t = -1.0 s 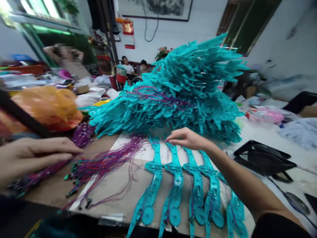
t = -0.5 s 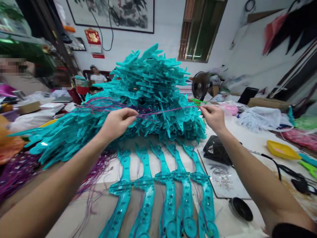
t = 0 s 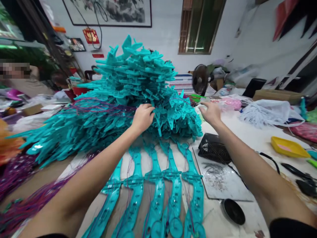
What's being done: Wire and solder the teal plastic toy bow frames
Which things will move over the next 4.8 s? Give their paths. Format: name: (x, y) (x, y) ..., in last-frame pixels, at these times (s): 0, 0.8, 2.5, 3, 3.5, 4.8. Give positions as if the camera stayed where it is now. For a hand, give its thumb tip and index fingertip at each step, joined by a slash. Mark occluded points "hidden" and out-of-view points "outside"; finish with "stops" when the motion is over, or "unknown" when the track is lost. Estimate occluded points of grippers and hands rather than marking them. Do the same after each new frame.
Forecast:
red and blue wire pair: hidden (61, 209) (88, 123) (174, 97) hidden hidden
left hand: (154, 114)/(156, 110) outside (29, 129)/(42, 125) (155, 102)/(159, 98) outside/(12, 187) outside
right hand: (200, 107)/(200, 104) (87, 200)/(88, 199) (135, 124)/(135, 124) (195, 98)/(195, 97) (129, 129)/(128, 130) (31, 143)/(41, 149)

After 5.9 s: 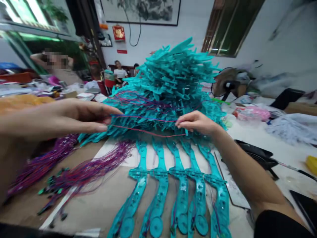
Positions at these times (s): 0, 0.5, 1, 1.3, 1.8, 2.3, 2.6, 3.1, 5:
red and blue wire pair: (145, 126) (212, 103) hidden hidden hidden hidden hidden hidden hidden
red and blue wire pair: hidden hidden hidden (85, 177) (59, 161) (53, 120) (59, 121) (54, 119) hidden
right hand: (179, 124)/(176, 125) (228, 103)/(228, 104) unknown

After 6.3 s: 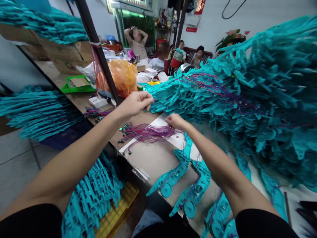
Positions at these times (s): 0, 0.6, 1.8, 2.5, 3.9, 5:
red and blue wire pair: (159, 114) (191, 92) hidden hidden hidden hidden
bundle of red and blue wires with switches: (150, 133) (150, 133) (159, 136) (147, 129) (141, 133) (141, 133)
left hand: (153, 100)/(152, 104) (183, 84)/(176, 91) (169, 131)/(170, 127) (130, 133)/(130, 127) (126, 127)/(130, 125) (127, 123)/(128, 112)
right hand: (164, 109)/(163, 114) (201, 111)/(198, 116) (240, 148)/(233, 146) (165, 127)/(162, 124) (140, 127)/(138, 129) (138, 118)/(140, 123)

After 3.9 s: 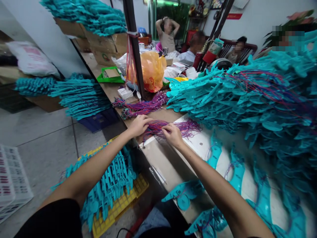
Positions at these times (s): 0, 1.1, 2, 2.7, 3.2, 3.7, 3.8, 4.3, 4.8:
red and blue wire pair: hidden hidden (178, 120) (263, 142) outside hidden hidden hidden hidden
red and blue wire pair: hidden hidden hidden hidden hidden hidden hidden (155, 135) (158, 121)
left hand: (149, 125)/(152, 124) (150, 122)/(153, 110) (169, 122)/(167, 124) (231, 131)/(222, 127) outside (171, 134)/(174, 134) (154, 128)/(157, 128) (149, 135)/(150, 135) (150, 122)/(153, 120)
right hand: (163, 128)/(161, 130) (164, 119)/(165, 124) (193, 121)/(192, 123) outside unknown

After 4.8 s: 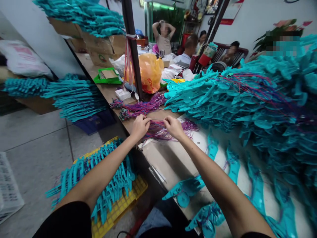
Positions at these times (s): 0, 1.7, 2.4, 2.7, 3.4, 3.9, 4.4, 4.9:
red and blue wire pair: (157, 121) (171, 102) (182, 119) (255, 152) outside hidden hidden hidden
left hand: (149, 122)/(151, 120) (151, 106)/(149, 106) (177, 126)/(170, 108) (251, 174)/(241, 158) outside outside (175, 213)/(174, 206) (161, 197)/(161, 185)
right hand: (163, 122)/(162, 124) (186, 116)/(185, 121) (199, 120)/(198, 124) (311, 182)/(291, 181) outside unknown

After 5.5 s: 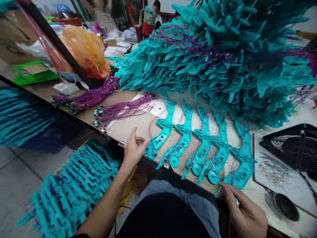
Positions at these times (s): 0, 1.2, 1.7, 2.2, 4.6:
thin wire leads of a teal bow frame: (150, 129) (156, 130) (157, 130) (157, 130) (148, 139)
small round black flux tin: (284, 206) (284, 206) (284, 206) (284, 206) (281, 218)
left hand: (149, 140)/(137, 127) (157, 130)/(157, 136) (154, 135)/(154, 139) (156, 128)/(157, 129) (164, 143)/(158, 143)
right hand: (223, 188)/(218, 185) (155, 126)/(156, 127) (160, 120)/(161, 122) (155, 124)/(156, 126) (274, 217)/(302, 226)

